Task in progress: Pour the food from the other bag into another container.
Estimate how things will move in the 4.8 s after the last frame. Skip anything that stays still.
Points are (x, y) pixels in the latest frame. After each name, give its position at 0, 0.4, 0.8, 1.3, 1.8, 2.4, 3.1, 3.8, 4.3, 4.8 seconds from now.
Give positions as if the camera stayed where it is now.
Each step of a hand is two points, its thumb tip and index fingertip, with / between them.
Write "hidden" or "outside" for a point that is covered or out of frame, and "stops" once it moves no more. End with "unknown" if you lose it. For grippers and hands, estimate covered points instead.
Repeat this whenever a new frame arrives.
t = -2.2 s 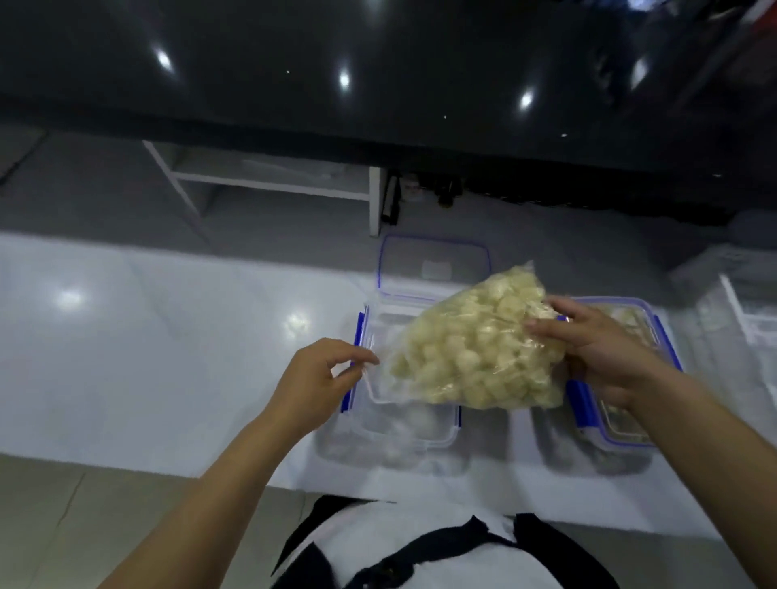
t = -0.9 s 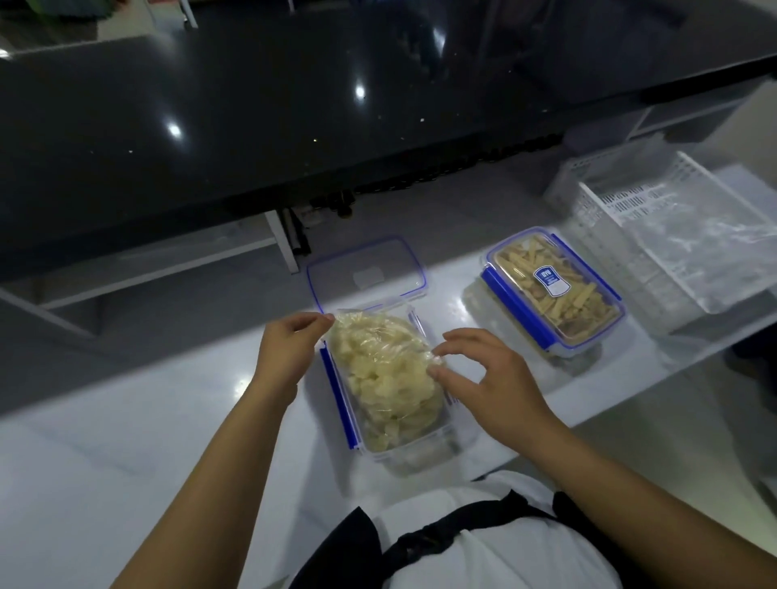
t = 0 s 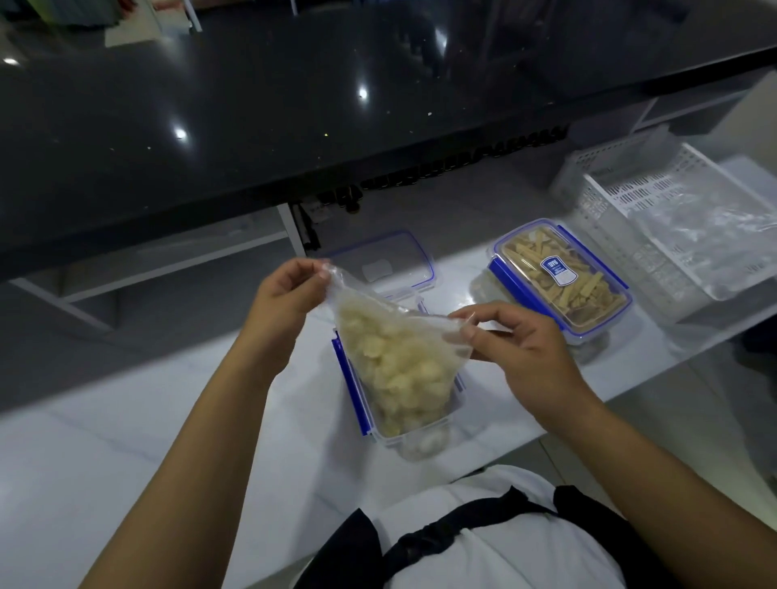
clear plastic bag: (397, 346) (398, 341) (400, 337) (384, 354) (383, 333) (387, 320) (393, 292) (380, 279) (384, 275) (439, 308)
clear container with blue latches for pale chunks: (401, 376) (401, 376) (402, 374) (402, 396) (399, 389) stops
left hand: (324, 277)/(332, 273) (342, 303)/(337, 279) (334, 313)/(349, 295) (320, 391)/(324, 372) (308, 337)/(312, 334) (345, 334)/(340, 310) (328, 311)/(329, 305) (336, 318)/(340, 318) (328, 294)/(331, 294) (373, 303)/(367, 282)
right hand: (465, 325)/(460, 329) (447, 377)/(454, 338) (462, 389)/(448, 359) (456, 329)/(429, 310) (431, 303)/(430, 306) (445, 346)/(444, 324) (465, 312)/(459, 310) (458, 319)/(452, 317) (466, 297)/(460, 295) (519, 329)/(521, 323)

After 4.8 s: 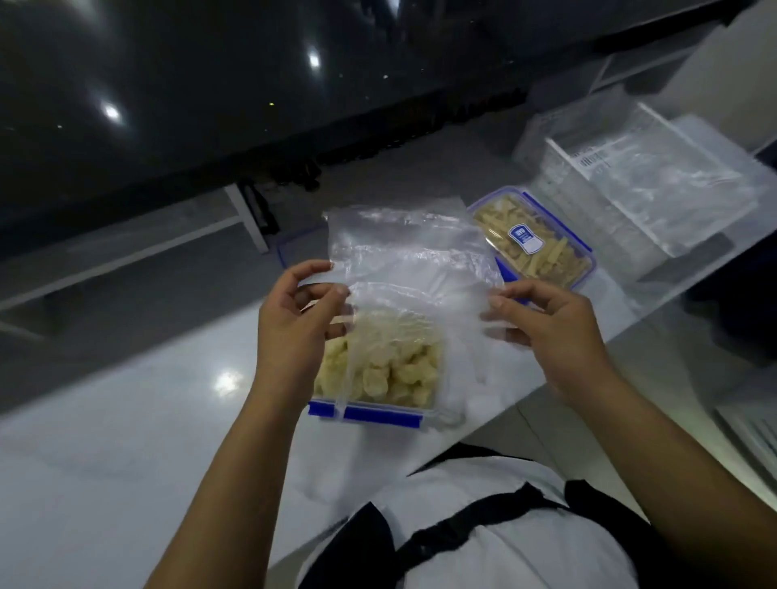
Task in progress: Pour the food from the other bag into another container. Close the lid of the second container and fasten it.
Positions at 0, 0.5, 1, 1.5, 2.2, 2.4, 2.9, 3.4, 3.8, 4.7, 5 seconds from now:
clear plastic bag: (410, 285) (577, 221) (729, 146) (607, 190) stops
clear lid with blue seal: (310, 249) (310, 249) (310, 249) (310, 249) (332, 261) (329, 264) (352, 251) (362, 242) (368, 281) (437, 335) (454, 358)
left hand: (340, 288)/(331, 267) (510, 186)/(531, 171) (676, 127)/(676, 104) (640, 202)/(621, 180) (328, 270)/(294, 256) (299, 281)/(273, 267) (310, 261)/(302, 245) (294, 277)/(276, 243) (269, 312)/(256, 268) (294, 395)/(263, 367) (324, 414)/(291, 396)
right hand: (491, 302)/(493, 297) (657, 222)/(659, 219) (752, 171)/outside (665, 203)/(669, 199) (473, 272)/(466, 224) (474, 271)/(465, 227) (474, 266)/(464, 225) (479, 191)/(442, 234) (447, 220)/(392, 303) (483, 427)/(435, 328) (490, 444)/(449, 351)

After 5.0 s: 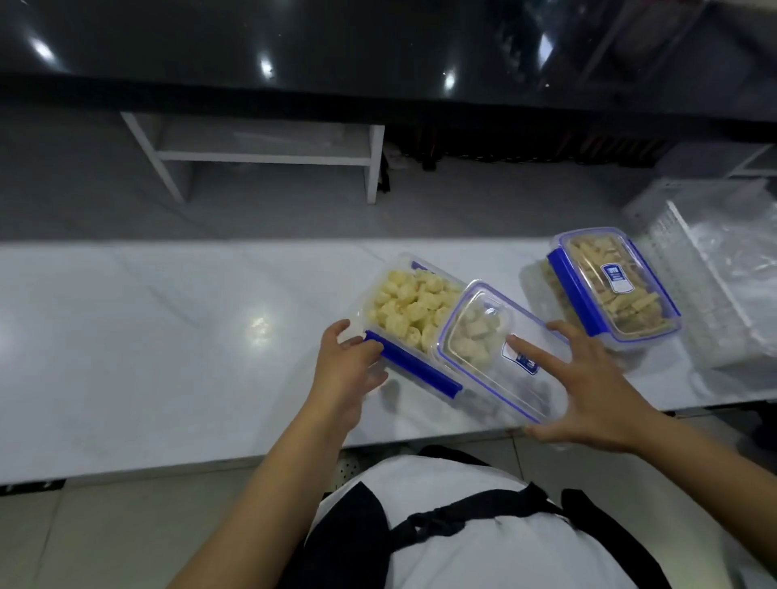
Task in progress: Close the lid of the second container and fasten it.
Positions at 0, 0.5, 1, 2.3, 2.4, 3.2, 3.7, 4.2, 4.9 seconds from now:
pale yellow food chunks: (427, 316) (419, 313) (404, 305) (406, 304) (398, 303) (402, 305) (396, 304) (404, 332) (408, 330)
clear container with blue latches for pale chunks: (427, 325) (421, 325) (404, 313) (403, 312) (395, 311) (402, 313) (397, 311) (404, 337) (410, 335)
clear lid with blue seal: (510, 352) (485, 341) (439, 328) (435, 315) (454, 330) (423, 303) (404, 303) (406, 329) (410, 327)
left hand: (380, 346)/(355, 322) (378, 355)/(370, 336) (357, 334)/(339, 308) (352, 328)/(337, 300) (351, 331)/(338, 302) (355, 335)/(334, 302) (356, 331)/(334, 299) (373, 330)/(353, 286) (380, 341)/(351, 288)
right hand: (524, 432)/(516, 336) (496, 415)/(493, 321) (446, 401)/(452, 310) (423, 384)/(450, 306) (447, 406)/(471, 319) (405, 374)/(435, 295) (388, 361)/(413, 291) (418, 386)/(416, 330) (439, 327)/(440, 294)

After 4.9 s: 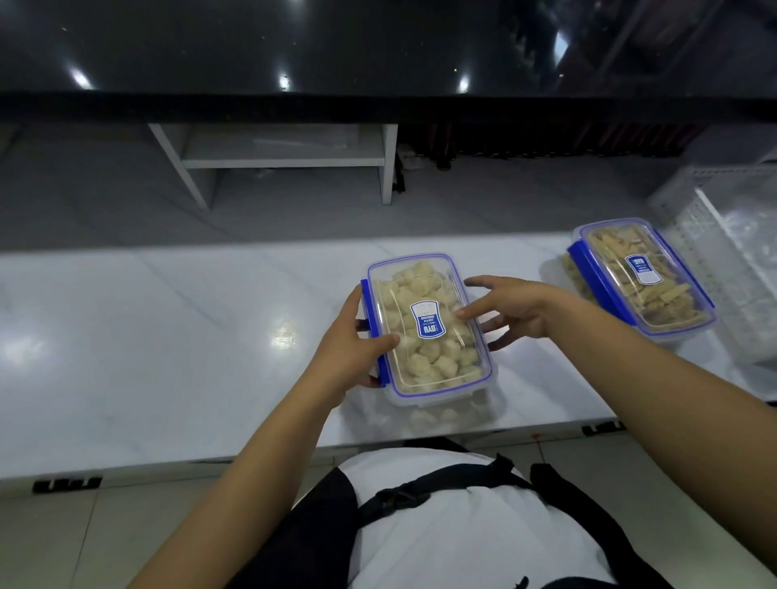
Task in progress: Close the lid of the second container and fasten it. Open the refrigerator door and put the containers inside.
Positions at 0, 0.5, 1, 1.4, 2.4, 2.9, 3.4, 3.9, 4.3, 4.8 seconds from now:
pale yellow food chunks: (426, 327) (425, 325) (421, 323) (487, 302) outside outside outside outside outside outside
clear container with blue latches for pale chunks: (427, 332) (426, 330) (421, 328) (486, 307) outside outside outside outside outside outside
clear lid with blue seal: (427, 323) (426, 322) (424, 320) (489, 301) outside outside outside outside outside outside
left hand: (398, 336)/(367, 285) (397, 334)/(364, 285) (399, 344)/(368, 297) (465, 320)/(437, 273) outside/(755, 355) outside outside outside outside outside
right hand: (456, 322)/(457, 290) (455, 313)/(462, 304) (429, 357)/(441, 303) (485, 364)/(493, 310) outside outside outside outside outside outside

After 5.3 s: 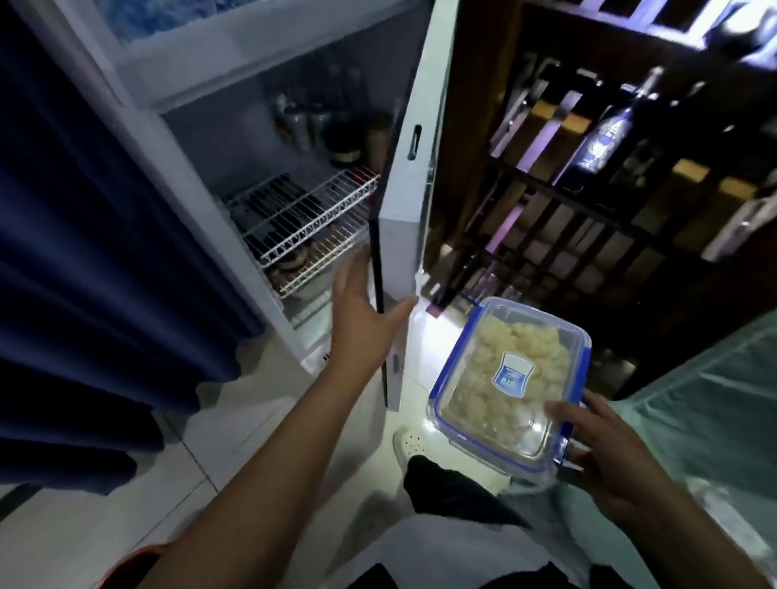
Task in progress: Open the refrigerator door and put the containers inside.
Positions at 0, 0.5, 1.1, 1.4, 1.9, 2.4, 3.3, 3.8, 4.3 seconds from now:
pale yellow food chunks: (511, 385) (622, 472) (712, 456) (663, 431) (468, 333) (367, 231) (334, 173) (320, 159) (325, 162)
clear container with blue latches for pale chunks: (511, 389) (621, 476) (712, 460) (663, 435) (469, 336) (368, 235) (335, 174) (321, 162) (325, 163)
clear lid with blue seal: (512, 380) (625, 468) (716, 452) (666, 428) (467, 329) (366, 227) (332, 169) (319, 157) (323, 158)
glass refrigerator door: (410, 206) (479, 211) (509, 198) (537, 194) stops
left hand: (419, 297)/(376, 246) (558, 297)/(535, 259) (673, 256)/(620, 225) (602, 342)/(578, 322) (444, 369)/(422, 334) (343, 264)/(339, 246) (342, 191)/(323, 180) (338, 211)/(321, 166) (351, 224)/(329, 180)
right hand: (546, 420)/(543, 393) (660, 518)/(662, 486) (753, 495)/(756, 456) (699, 462)/(705, 423) (507, 334)/(492, 302) (401, 229)/(399, 206) (367, 190)/(354, 179) (357, 189)/(339, 171) (365, 206)/(345, 175)

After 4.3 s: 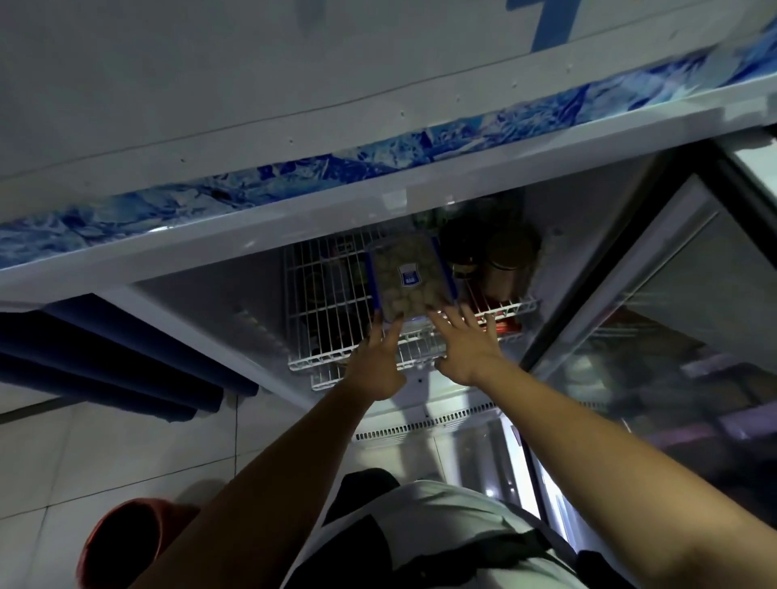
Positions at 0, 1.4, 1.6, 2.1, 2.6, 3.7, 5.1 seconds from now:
left hand: (400, 380)/(401, 310) outside outside unknown
right hand: (433, 360)/(431, 306) outside outside unknown

